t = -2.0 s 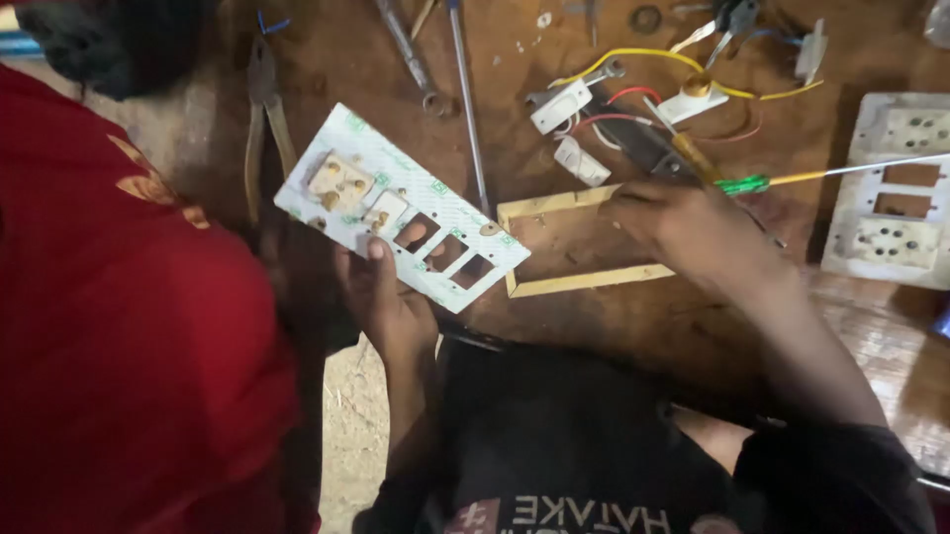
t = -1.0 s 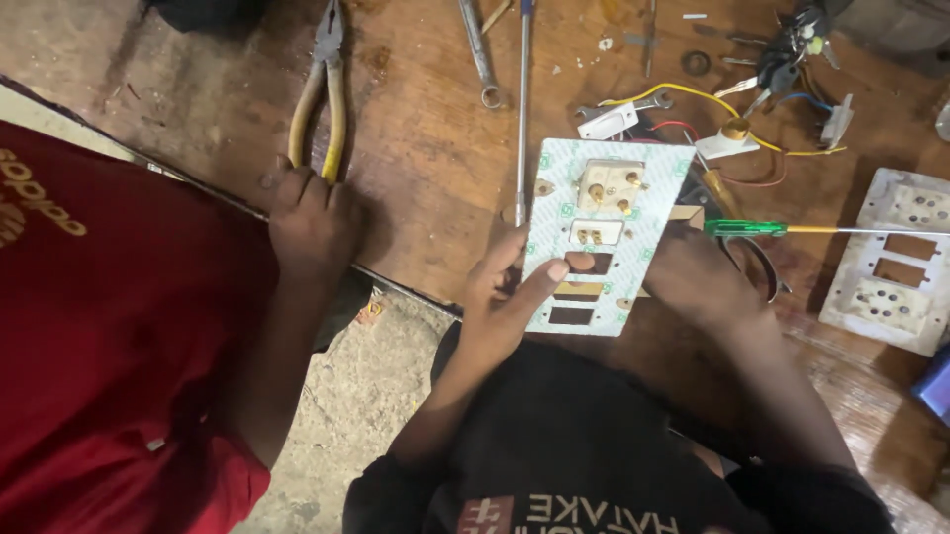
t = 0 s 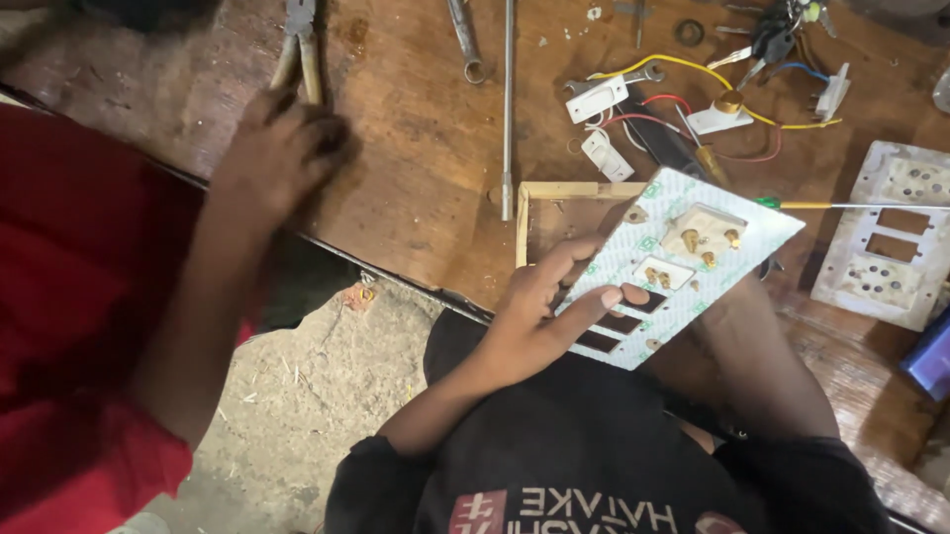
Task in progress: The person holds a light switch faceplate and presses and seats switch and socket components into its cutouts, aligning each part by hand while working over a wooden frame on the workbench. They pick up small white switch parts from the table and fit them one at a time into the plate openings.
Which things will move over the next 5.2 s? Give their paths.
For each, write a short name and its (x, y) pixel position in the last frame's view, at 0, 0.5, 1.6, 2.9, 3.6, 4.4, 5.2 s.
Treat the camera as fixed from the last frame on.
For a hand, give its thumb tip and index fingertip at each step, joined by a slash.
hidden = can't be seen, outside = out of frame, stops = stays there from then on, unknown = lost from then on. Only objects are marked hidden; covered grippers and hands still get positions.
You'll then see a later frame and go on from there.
white faceplate with green print: (671, 267) (674, 272) (637, 228) (597, 227) (427, 222) (417, 227) (567, 241)
left hand: (617, 297)/(615, 247) (616, 294)/(610, 242) (593, 255)/(586, 208) (564, 250)/(570, 218) (398, 251)/(396, 216) (402, 252)/(400, 222) (550, 263)/(546, 230)
right hand: (682, 220)/(653, 207) (678, 204)/(642, 203) (643, 240)/(636, 174) (605, 233)/(609, 188) (632, 220)/(610, 199) (626, 233)/(608, 218) (650, 247)/(650, 232)

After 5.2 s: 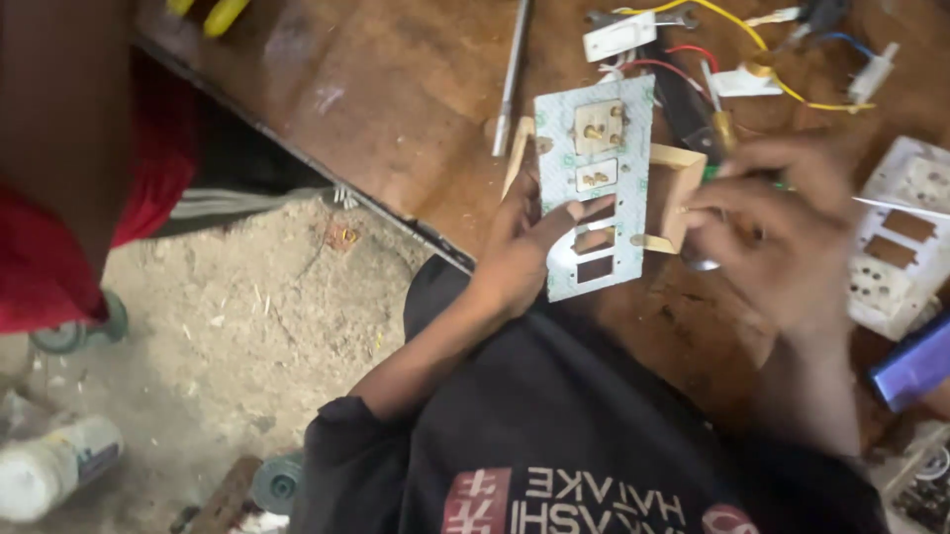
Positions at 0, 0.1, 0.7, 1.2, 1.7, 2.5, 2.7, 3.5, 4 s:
white faceplate with green print: (595, 185) (611, 191) (631, 200) (631, 199) (633, 204) (633, 202) (636, 203) (631, 197) (641, 197)
left hand: (573, 207)/(572, 169) (591, 210)/(585, 174) (611, 220)/(607, 185) (610, 220)/(606, 187) (613, 223)/(607, 193) (614, 222)/(609, 190) (613, 223)/(608, 193) (600, 220)/(600, 184) (618, 221)/(613, 191)
right hand: (692, 207)/(699, 190) (655, 214)/(663, 197) (617, 208)/(627, 195) (599, 237)/(626, 194) (599, 262)/(621, 198) (609, 255)/(631, 191) (610, 269)/(617, 202) (603, 248)/(611, 185) (641, 204)/(646, 175)

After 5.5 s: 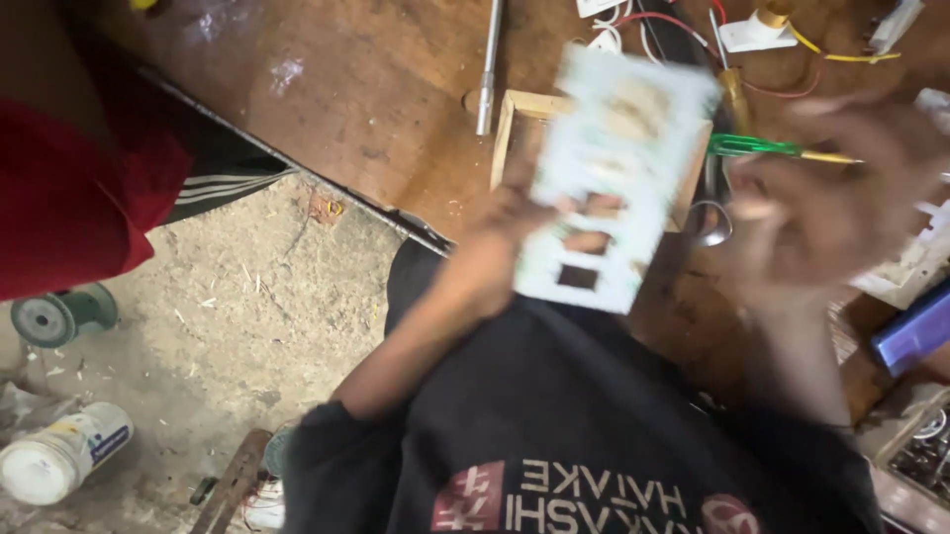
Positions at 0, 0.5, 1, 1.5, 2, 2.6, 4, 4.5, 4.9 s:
white faceplate with green print: (616, 178) (376, 111) (437, 114) (446, 137) (507, 140) (586, 145) (555, 135) (552, 169) (525, 167)
left hand: (563, 202)/(567, 139) (387, 174)/(348, 107) (429, 186)/(391, 117) (436, 204)/(405, 135) (495, 250)/(475, 140) (541, 252)/(527, 135) (522, 204)/(491, 146) (550, 219)/(565, 193) (541, 214)/(545, 170)
right hand: (738, 177)/(742, 157) (624, 172)/(604, 155) (590, 184)/(563, 170) (582, 172)/(562, 159) (608, 174)/(586, 162) (616, 184)/(612, 141) (625, 191)/(578, 165) (600, 202)/(597, 188) (608, 190)/(610, 159)

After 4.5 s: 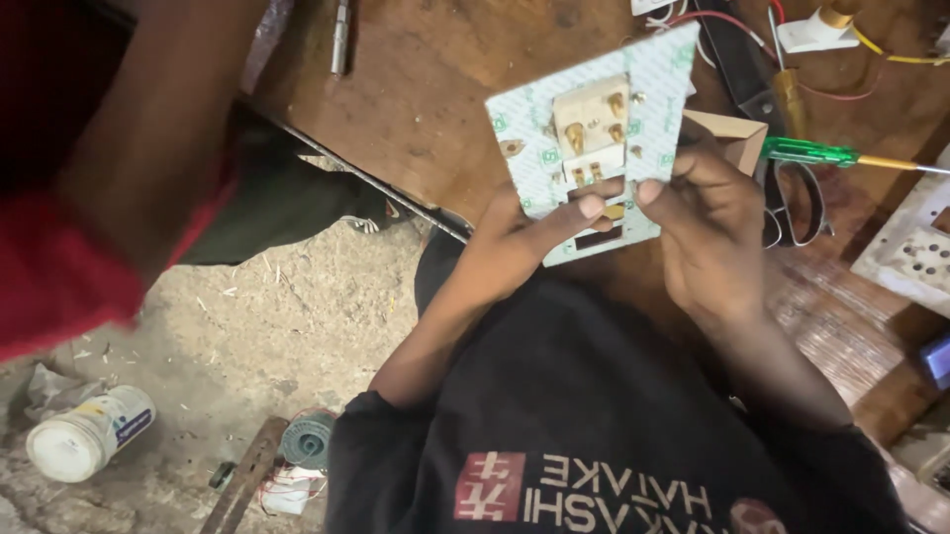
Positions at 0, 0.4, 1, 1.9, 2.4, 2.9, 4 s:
white faceplate with green print: (597, 156) (569, 153) (441, 117) (500, 127) (514, 128) (588, 130) (594, 149)
small white switch module: outside outside outside outside (741, 38) (661, 193) (753, 138)
left hand: (593, 207)/(608, 182) (582, 202)/(588, 158) (465, 165)/(465, 125) (508, 167)/(522, 146) (524, 161)/(540, 138) (591, 171)/(607, 143) (597, 194)/(613, 159)
right hand: (646, 191)/(642, 178) (657, 179)/(661, 147) (709, 36)/(694, 8) outside (735, 61)/outside (714, 164)/(715, 138) (754, 151)/(800, 124)

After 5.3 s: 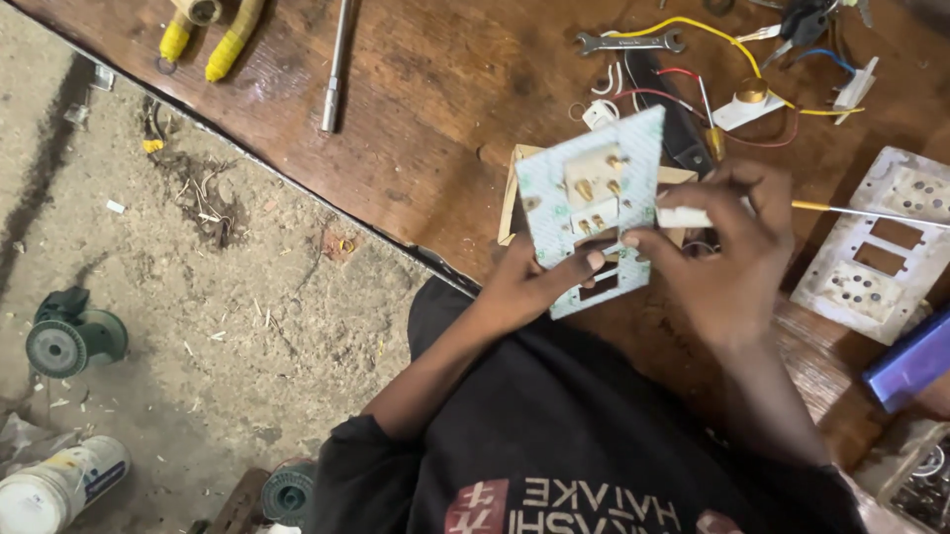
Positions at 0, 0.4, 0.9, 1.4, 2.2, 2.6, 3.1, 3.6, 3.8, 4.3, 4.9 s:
white faceplate with green print: (591, 212) (575, 217) (583, 208) (590, 194) (616, 217) (594, 212) (606, 180) (644, 205) (633, 194) (616, 202) (633, 204)
small white switch module: (689, 214) (671, 213) (685, 219) (698, 204) (709, 214) (695, 217) (699, 203) (617, 223) (616, 216) (596, 224) (610, 220)
left hand: (595, 263)/(603, 239) (591, 258)/(599, 227) (597, 251)/(606, 220) (602, 241)/(608, 208) (559, 275)/(592, 261) (607, 235)/(601, 193) (524, 164)/(548, 150) (580, 146)/(580, 139) (569, 144)/(569, 133) (547, 133)/(546, 121) (595, 127)/(592, 113)
right hand: (634, 235)/(669, 207) (624, 233)/(652, 207) (636, 228)/(671, 206) (682, 214)/(689, 181) (678, 237)/(676, 202) (665, 233)/(661, 190) (671, 211)/(685, 188) (638, 224)/(643, 194) (661, 201)/(654, 183) (664, 231)/(653, 211) (671, 234)/(668, 211)

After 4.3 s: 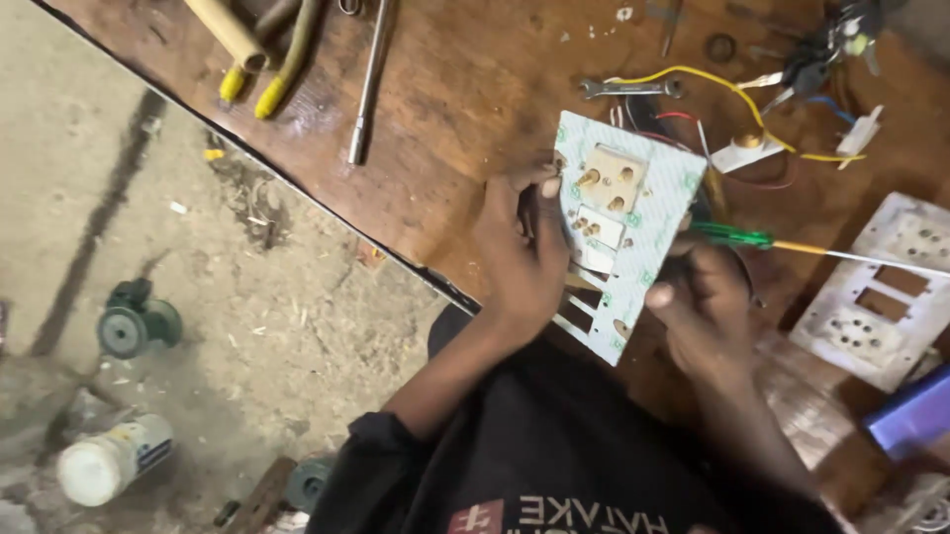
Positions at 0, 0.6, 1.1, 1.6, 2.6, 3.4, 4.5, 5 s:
white faceplate with green print: (612, 237) (628, 240) (631, 252) (631, 257) (621, 246) (625, 254) (634, 239) (619, 244)
small white switch module: (595, 258) (608, 254) (605, 264) (609, 270) (605, 269) (598, 276) (621, 266) (612, 269)
left hand: (540, 176)/(538, 164) (582, 171)/(580, 157) (593, 189)/(590, 175) (594, 192)/(584, 179) (573, 190)/(567, 177) (587, 199)/(579, 180) (548, 240)/(572, 230) (606, 279)/(616, 248)
right hand: (663, 264)/(653, 244) (673, 266)/(669, 244) (650, 284)/(649, 259) (719, 306)/(650, 244) (612, 293)/(624, 252) (682, 287)/(658, 261) (658, 275)/(680, 232) (692, 264)/(661, 238)

